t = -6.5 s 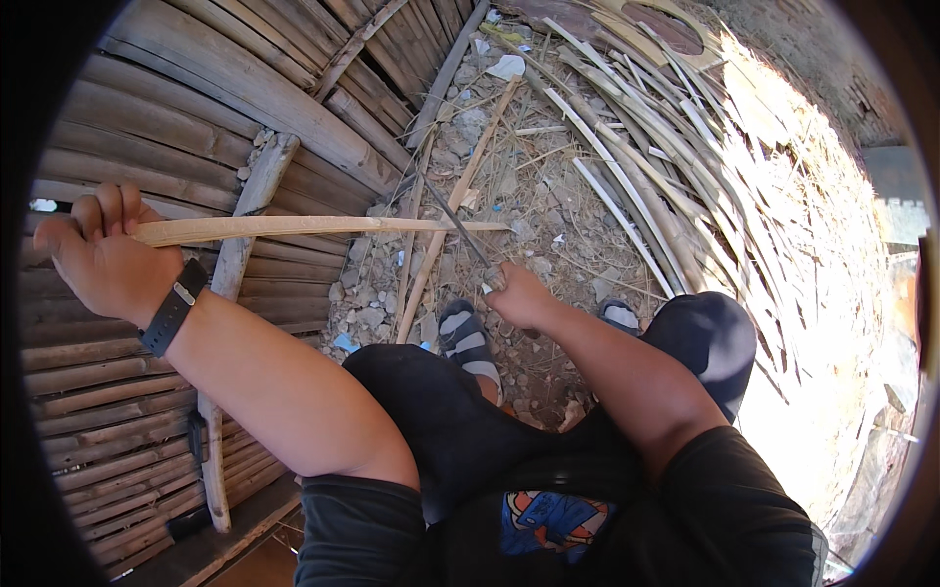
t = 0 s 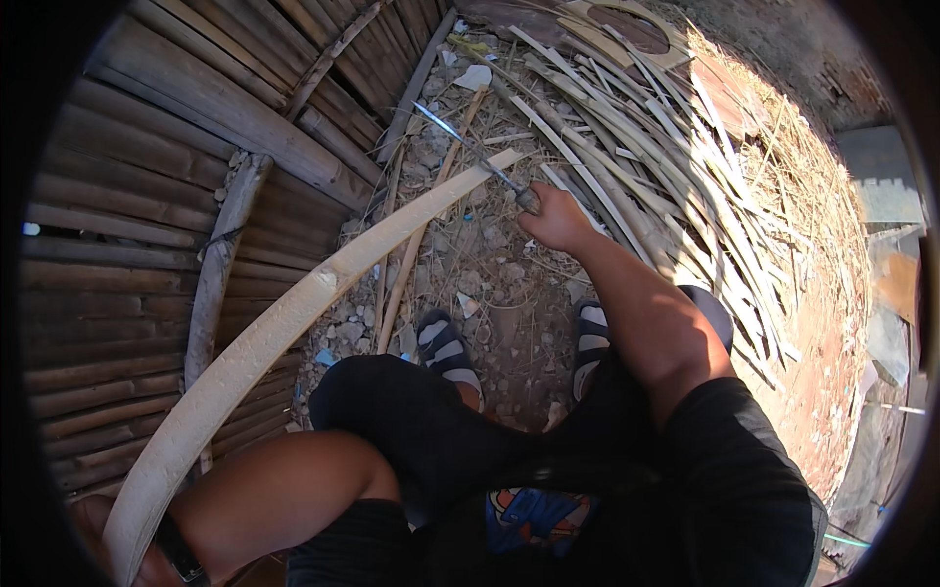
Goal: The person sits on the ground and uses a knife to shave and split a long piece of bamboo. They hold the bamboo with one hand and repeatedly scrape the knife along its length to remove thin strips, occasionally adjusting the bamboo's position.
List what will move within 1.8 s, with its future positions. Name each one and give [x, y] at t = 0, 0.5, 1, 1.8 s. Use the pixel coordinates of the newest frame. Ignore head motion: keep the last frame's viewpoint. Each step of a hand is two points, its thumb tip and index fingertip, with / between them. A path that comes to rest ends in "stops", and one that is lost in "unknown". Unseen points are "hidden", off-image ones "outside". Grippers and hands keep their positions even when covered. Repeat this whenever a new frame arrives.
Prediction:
long flat bamboo strip: hidden hidden [254, 262] [276, 212]
long knife with wooden handle: [479, 158] [507, 153] [492, 128] [428, 145]
right hand: [525, 219]/[536, 204] [530, 222]/[543, 205] [521, 197]/[529, 176] [478, 221]/[486, 201]

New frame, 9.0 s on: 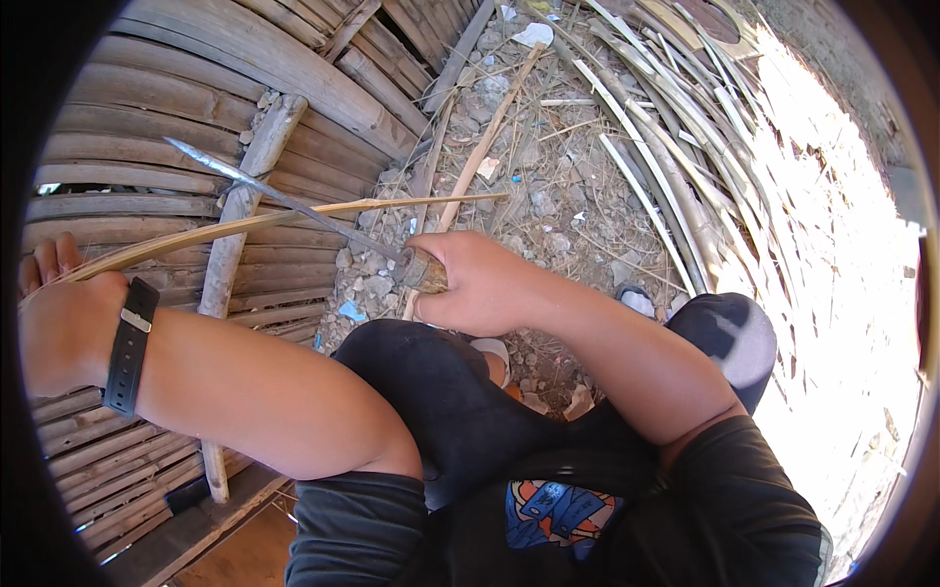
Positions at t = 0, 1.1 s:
long knife with wooden handle: [311, 214] [447, 201]
right hand: [426, 293]/[414, 254] [461, 282]/[465, 266]

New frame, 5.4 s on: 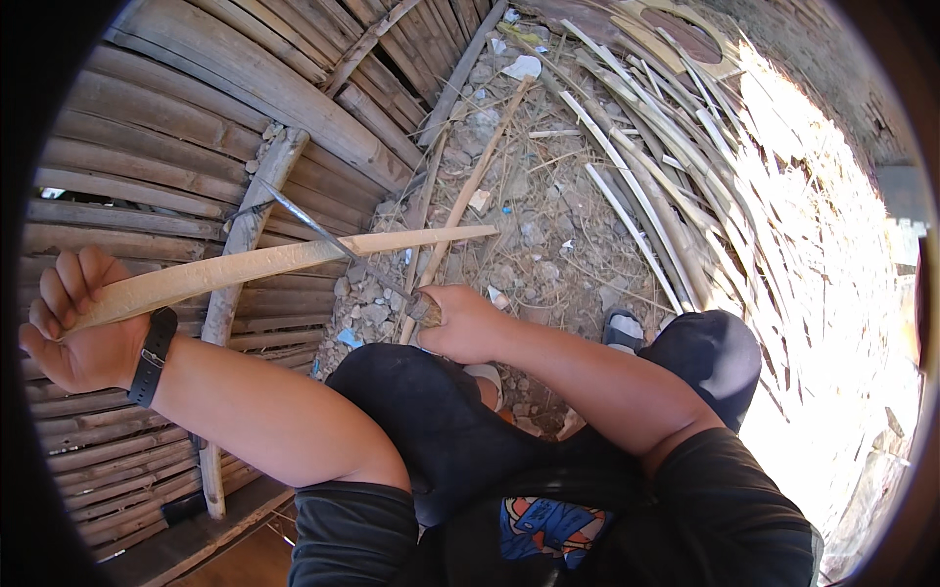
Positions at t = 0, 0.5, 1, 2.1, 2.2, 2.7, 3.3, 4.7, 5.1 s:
long flat bamboo strip: [276, 260] [277, 254] [278, 247] [266, 252] [265, 250] [265, 250] [252, 255] [265, 241] [268, 243]
long knife with wooden handle: [350, 254] [371, 234] [382, 229] [427, 225] [387, 225] [423, 225] [454, 235] [380, 224] [401, 221]
right hand: [422, 334]/[417, 299] [433, 315]/[430, 289] [443, 310]/[442, 283] [468, 305]/[467, 294] [451, 304]/[449, 290] [464, 297]/[465, 283] [477, 303]/[480, 294] [445, 301]/[438, 280] [454, 301]/[452, 288]

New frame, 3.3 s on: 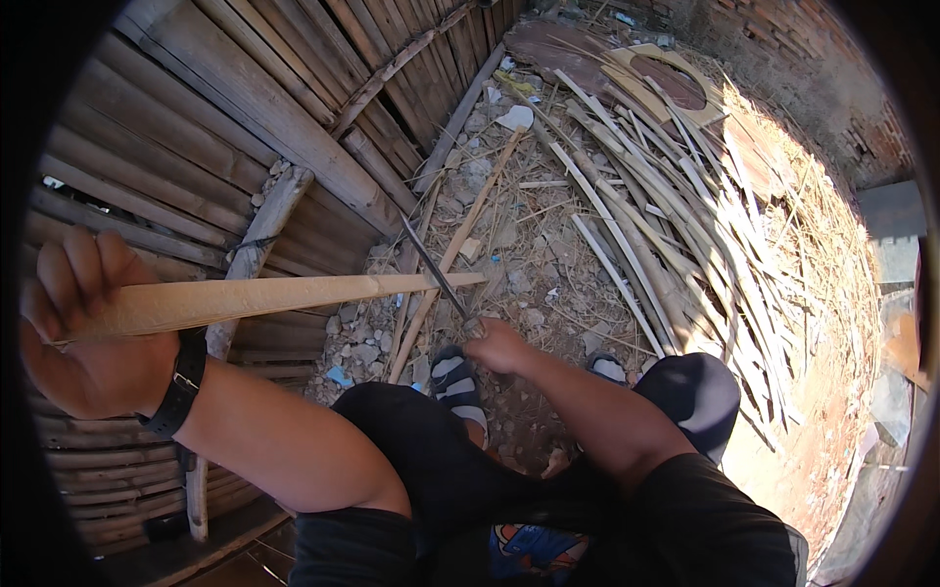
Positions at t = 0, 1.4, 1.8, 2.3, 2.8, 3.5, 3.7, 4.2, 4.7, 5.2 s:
long flat bamboo strip: [267, 295] [279, 283] [284, 285] [280, 290] [281, 294] [283, 297] [289, 292] [294, 289] [290, 279] [294, 281]
long knife with wooden handle: [444, 283] [376, 270] [395, 269] [398, 269] [417, 267] [360, 277] [445, 282] [421, 282] [424, 275] [409, 280]
right hand: [464, 349]/[467, 340] [435, 347]/[429, 326] [443, 347]/[441, 335] [444, 345]/[442, 335] [452, 342]/[450, 322] [430, 353]/[430, 338] [458, 351]/[461, 344] [446, 361]/[446, 347] stops

